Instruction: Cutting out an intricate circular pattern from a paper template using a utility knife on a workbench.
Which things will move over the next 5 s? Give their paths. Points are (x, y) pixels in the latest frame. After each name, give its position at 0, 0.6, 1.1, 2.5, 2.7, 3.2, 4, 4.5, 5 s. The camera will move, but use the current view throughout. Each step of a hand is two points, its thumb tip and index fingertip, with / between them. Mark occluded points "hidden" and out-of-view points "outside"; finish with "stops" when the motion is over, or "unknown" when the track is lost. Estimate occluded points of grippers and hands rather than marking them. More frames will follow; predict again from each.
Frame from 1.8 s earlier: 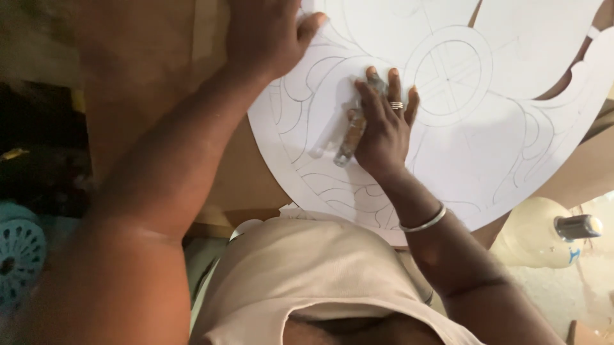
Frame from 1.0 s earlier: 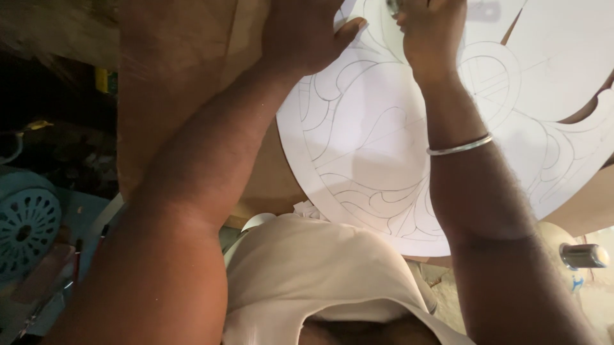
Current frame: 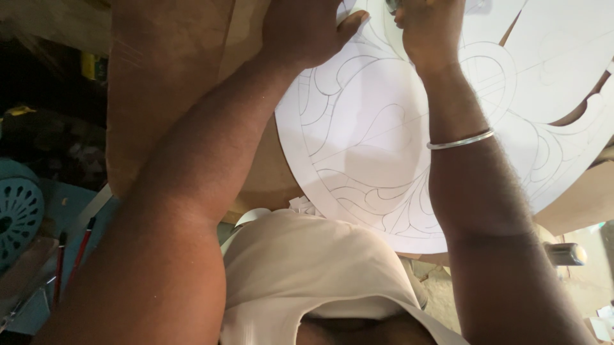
flat metal utility knife: (391, 5) (394, 7) (396, 8) (391, 16) (392, 19) (393, 23) (396, 31) (413, 16) (415, 15)
left hand: (366, 19)/(342, 2) (365, 16)/(338, 8) (365, 14)/(335, 14) (362, 16)/(336, 8) (363, 16)/(333, 14) (361, 16)/(331, 18) (362, 16)/(331, 16) (361, 18)/(329, 17) (361, 16)/(331, 11)
right hand: outside/(404, 6) (405, 4)/(406, 13) (407, 4)/(407, 16) outside/(400, 18) outside/(402, 22) (402, 1)/(399, 21) (400, 12)/(403, 26) (397, 20)/(402, 31) (399, 23)/(403, 32)

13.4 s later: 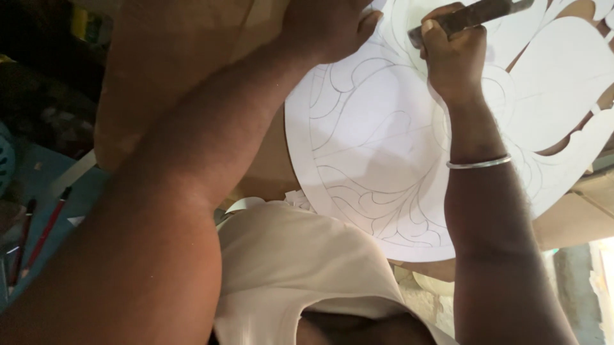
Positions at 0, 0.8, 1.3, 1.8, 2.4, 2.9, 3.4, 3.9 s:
flat metal utility knife: (470, 16) (477, 18) (483, 19) (485, 24) (465, 154) (443, 137) (468, 114) (491, 79)
round white paper template: (437, 113) (437, 113) (437, 113) (437, 113) (437, 113) (468, 100) (478, 99) (451, 100)
right hand: (429, 24)/(426, 23) (431, 27)/(426, 24) (436, 22)/(434, 17) (439, 23)/(438, 18) (459, 139)/(460, 116) (445, 122)/(461, 104) (473, 97)/(482, 82) (507, 88)/(511, 76)

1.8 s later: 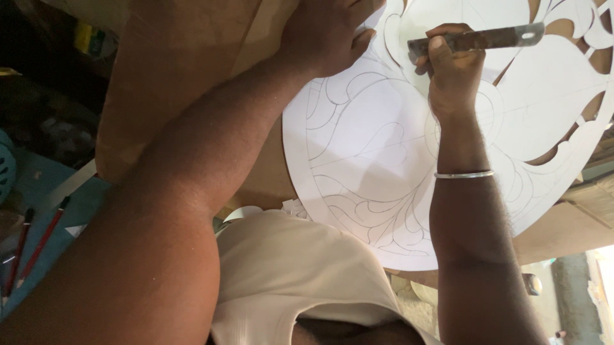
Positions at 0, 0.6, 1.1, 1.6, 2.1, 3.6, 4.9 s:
flat metal utility knife: (477, 40) (464, 164) (442, 148) (466, 124) (487, 90) (493, 156) (459, 140)
round white paper template: (432, 120) (432, 120) (463, 114) (474, 112) (451, 113) (480, 130) (486, 128)
left hand: (370, 35)/outside (365, 47)/(376, 4) (373, 82)/(381, 19) (370, 110)/(375, 42) (360, 190)/(366, 132) (407, 127)/(433, 84) (404, 119)/(425, 77)
right hand: (433, 40)/(432, 35) (457, 150)/(458, 127) (444, 133)/(459, 115) (470, 108)/(478, 94) (504, 98)/(507, 87) (496, 128)/(508, 115) (436, 125)/(427, 124)

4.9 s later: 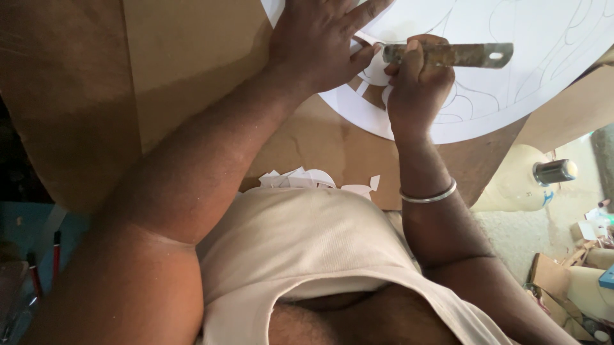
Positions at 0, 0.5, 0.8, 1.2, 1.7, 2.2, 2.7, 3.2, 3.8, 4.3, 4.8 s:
flat metal utility knife: (447, 55) (445, 57) (447, 46) (446, 48) (440, 51) (437, 53) (433, 54) (432, 56) (428, 55) (422, 57) (420, 58)
left hand: (375, 48)/outside (374, 50)/outside (372, 50)/outside (372, 50)/outside (370, 53)/outside (374, 52)/outside (374, 52)/outside (374, 53)/outside (375, 54)/outside stops
right hand: (415, 43)/(404, 46) (414, 44)/(401, 48) (411, 40)/(401, 46) (408, 41)/(399, 47) (404, 42)/(396, 49) (402, 47)/(397, 52) (399, 49)/(397, 51) (399, 53)/(396, 53) (398, 56)/(396, 57) (392, 58)/(392, 54) (391, 61)/(391, 57)

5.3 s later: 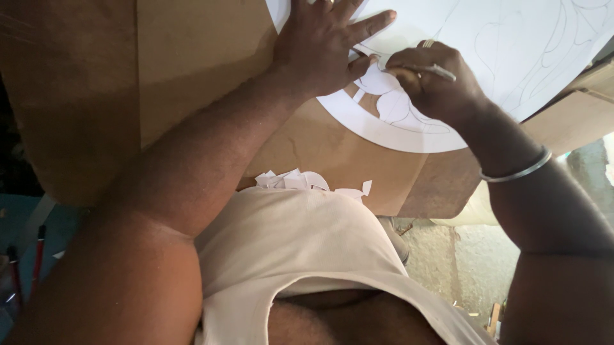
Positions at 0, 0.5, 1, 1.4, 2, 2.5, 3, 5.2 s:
flat metal utility knife: (422, 68) (465, 77) (468, 75) (469, 83) (450, 85) (452, 90) (452, 91) hidden
round white paper template: (470, 36) (470, 36) (470, 36) (470, 36) (470, 36) (470, 36) (470, 36) (471, 49)
curved white paper scrap: hidden hidden hidden (400, 56) (397, 42) (395, 115) (333, 172) (333, 172)
left hand: (371, 60)/(389, 11) (370, 61)/(385, 23) (368, 60)/(380, 35) (366, 58)/(379, 40) (365, 51)/(376, 36) (350, 112)/(348, 102) (343, 115)/(348, 81) (340, 131)/(353, 93)
right hand: (390, 71)/(393, 72) (429, 67)/(426, 62) (438, 62)/(432, 59) (442, 64)/(440, 57) (447, 69)/(445, 40) (452, 81)/(456, 46) (449, 83)/(450, 47) unknown

